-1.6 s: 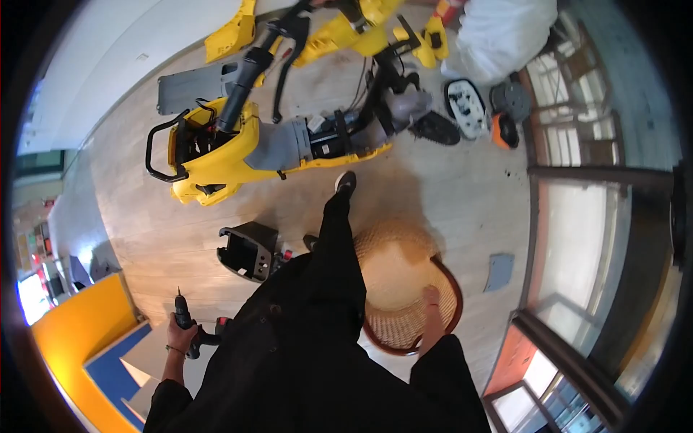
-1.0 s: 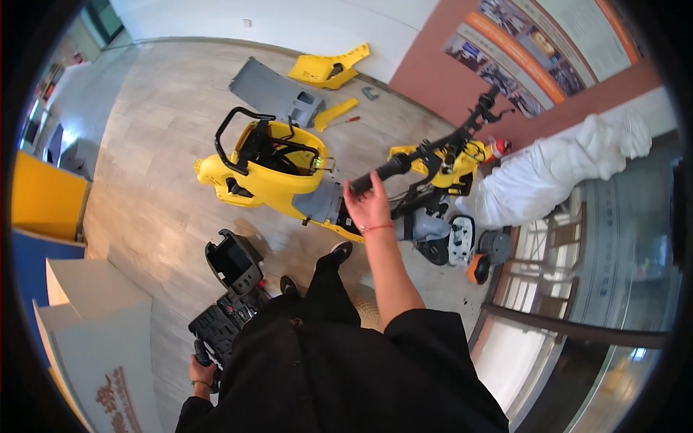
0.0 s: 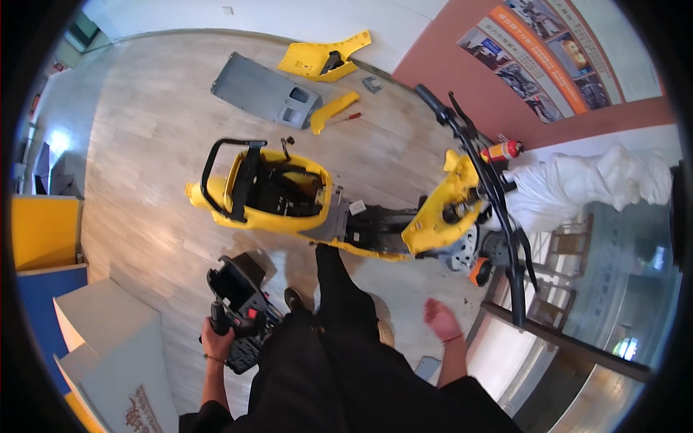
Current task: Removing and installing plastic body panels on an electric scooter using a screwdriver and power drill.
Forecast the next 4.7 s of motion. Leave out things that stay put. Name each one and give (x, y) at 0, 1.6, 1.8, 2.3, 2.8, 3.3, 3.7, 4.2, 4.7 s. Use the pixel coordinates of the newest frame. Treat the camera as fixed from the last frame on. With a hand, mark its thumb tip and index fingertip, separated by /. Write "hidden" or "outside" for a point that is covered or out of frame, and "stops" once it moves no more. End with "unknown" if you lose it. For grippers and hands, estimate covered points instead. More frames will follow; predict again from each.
black cordless power drill: (230, 322) hidden hidden hidden hidden (244, 320) (268, 345) (305, 314) (337, 365)
red-handled screwdriver: (346, 118) (346, 118) (338, 135) (340, 156) (358, 198) (355, 230) (341, 260) (351, 273) (380, 316)
left hand: (230, 329)/(216, 322) (221, 297)/(214, 296) (231, 305)/(224, 305) (235, 307)/(229, 309) (247, 319)/(244, 321) (244, 313)/(226, 304) (251, 335)/(250, 333) (287, 309)/(288, 300) (309, 351)/(312, 345)
right hand: (437, 301)/(430, 300) (331, 146)/(330, 138) (326, 167)/(325, 161) (346, 165)/(348, 162) (359, 215)/(363, 219) (358, 240)/(358, 245) (347, 271)/(347, 273) (351, 283)/(352, 281) (380, 316)/(380, 310)

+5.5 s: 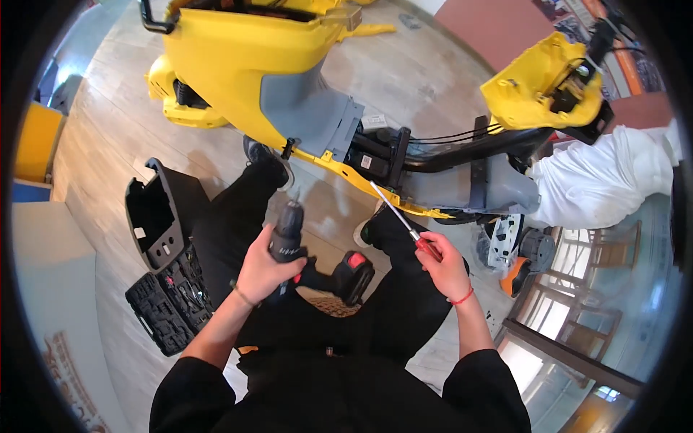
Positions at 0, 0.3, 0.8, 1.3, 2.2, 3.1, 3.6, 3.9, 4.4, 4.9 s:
black cordless power drill: (306, 271) (323, 238) (324, 262) (322, 262) (333, 245) stops
red-handled screwdriver: (415, 235) (407, 220) (393, 207) (378, 207) (401, 197) (457, 226) (441, 213) (438, 208) (423, 197) (411, 205)
left hand: (304, 262)/(292, 238) (323, 234)/(309, 223) (324, 253)/(313, 244) (320, 249)/(308, 247) (339, 165)/(339, 174) (335, 179)/(336, 179) (336, 178)/(335, 179) (337, 177)/(338, 178) (332, 173)/(334, 175) (333, 179)/(337, 180)
right hand: (419, 255)/(420, 240) (412, 237)/(415, 225) (401, 221)/(403, 207) (385, 226)/(387, 213) (407, 215)/(410, 203) (471, 228)/(468, 223) (452, 211)/(448, 211) (448, 204)/(444, 204) (433, 195)/(429, 197) (428, 206)/(423, 206)

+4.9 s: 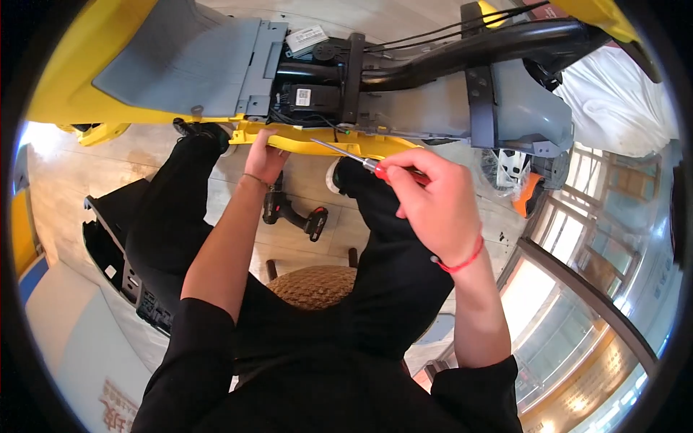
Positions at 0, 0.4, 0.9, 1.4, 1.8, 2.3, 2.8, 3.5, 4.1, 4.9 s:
red-handled screwdriver: (370, 166) (328, 141) (320, 126) (331, 114) (328, 119) (373, 207) (330, 288) (340, 295) (334, 283) (352, 306)
long yellow side trim panel: (330, 146) (309, 142) (304, 141) (311, 144) (313, 143) (323, 144) (338, 159) (323, 288) (192, 310) (164, 299)
left hand: (271, 130)/(280, 126) (280, 127)/(287, 124) (282, 124)/(288, 120) (284, 132)/(286, 127) (285, 133)/(289, 124) (281, 124)/(288, 118) (284, 160)/(290, 152) (187, 251)/(199, 220) (94, 343)/(98, 311) (95, 336)/(96, 307)
right hand: (398, 169)/(389, 168) (334, 145)/(334, 145) (318, 121)/(319, 123) (331, 116)/(336, 108) (322, 123)/(331, 113) (374, 228)/(378, 213) (339, 305)/(340, 292) (352, 314)/(348, 301) (335, 304)/(328, 291) (349, 325)/(348, 313)

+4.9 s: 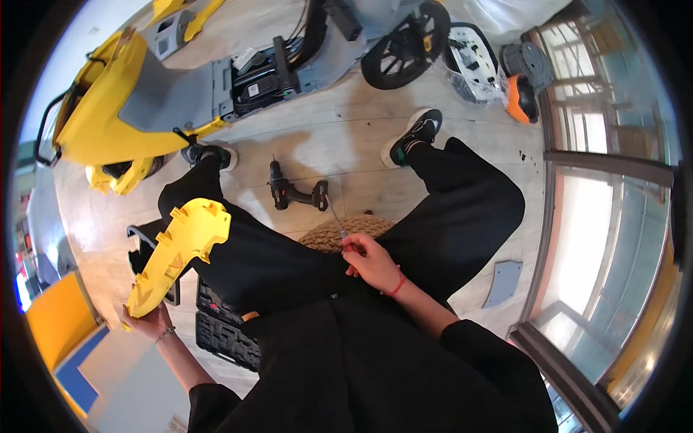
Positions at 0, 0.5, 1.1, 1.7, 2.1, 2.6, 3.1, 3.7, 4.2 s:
red-handled screwdriver: (344, 235) (362, 167) (377, 186) (388, 179) stops
long yellow side trim panel: (175, 251) (209, 218) (267, 230) (280, 230) (286, 222) (273, 219) (268, 214) (237, 258) (248, 237)
left hand: (123, 304)/(129, 285) (119, 230)/(137, 217) (183, 215)/(192, 214) (195, 218)/(200, 221) (205, 214)/(210, 215) (200, 219)/(206, 216) (190, 241)/(193, 220) (158, 287)/(161, 239) (177, 255)/(182, 222)
right hand: (345, 253)/(344, 244) (339, 179)/(348, 172) (363, 200)/(367, 200) (360, 136)/(363, 139) (356, 132)/(361, 130) (331, 124)/(335, 127) (344, 148)/(342, 144) (374, 176)/(367, 172) (363, 183)/(356, 180)

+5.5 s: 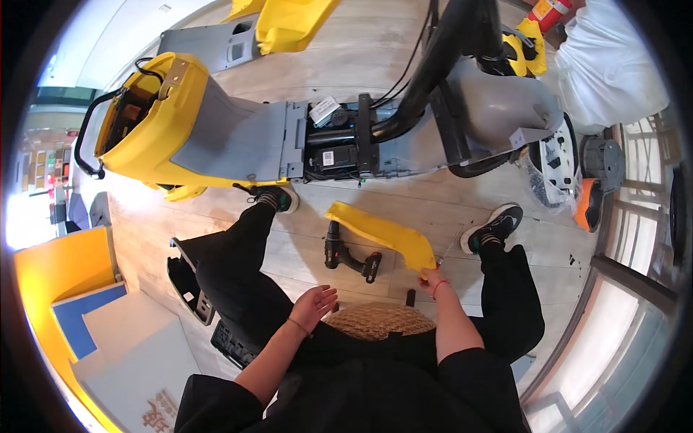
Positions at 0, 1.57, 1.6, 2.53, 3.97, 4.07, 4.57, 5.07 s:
left hand: (319, 288)/(328, 287) (347, 307)/(351, 302) (346, 308)/(349, 303) (292, 298)/(293, 294) (206, 309)/(207, 304) (227, 313)/(228, 310) (276, 340)/(278, 339) (239, 327)/(240, 326)
right hand: (419, 267)/(421, 266) (351, 312)/(351, 293) (350, 313)/(350, 295) (343, 307)/(345, 297) (417, 287)/(416, 289) (424, 288)/(421, 288) (424, 290)/(424, 283) (401, 303)/(400, 298)

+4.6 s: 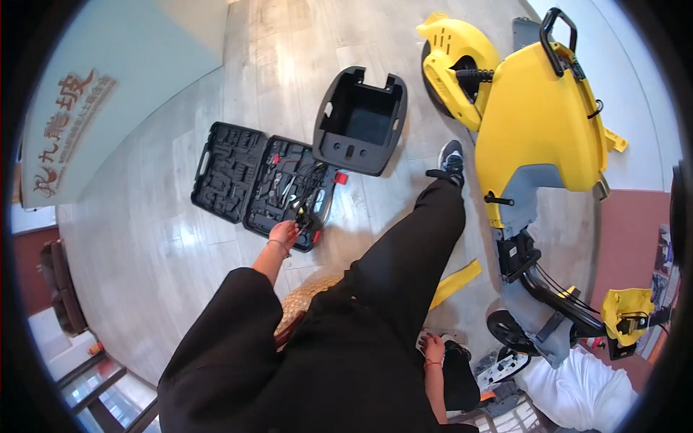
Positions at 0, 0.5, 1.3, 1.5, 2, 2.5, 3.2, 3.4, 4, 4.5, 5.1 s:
black cordless power drill: (416, 263) (416, 263) (416, 263) (416, 263) (416, 263) (416, 263) (416, 263) (416, 263) (415, 261) (466, 267) (473, 257)
left hand: (294, 220)/(294, 221) (328, 194)/(331, 195) (446, 341)/(447, 340) (439, 340)/(440, 338) (429, 333)/(429, 329) (441, 286)/(443, 284) (454, 284)/(453, 282) (417, 297)/(415, 294) (432, 292)/(434, 287) (470, 260)/(464, 244) (478, 254)/(469, 244)
right hand: (426, 337)/(425, 332) (423, 332)/(422, 328) (484, 377)/(482, 376) (484, 378)/(484, 376) (465, 352)/(461, 351) (431, 329)/(433, 326) (443, 270)/(444, 267) (398, 295)/(403, 291) (396, 268)/(413, 265) (439, 287)/(456, 274) (446, 275)/(467, 266)

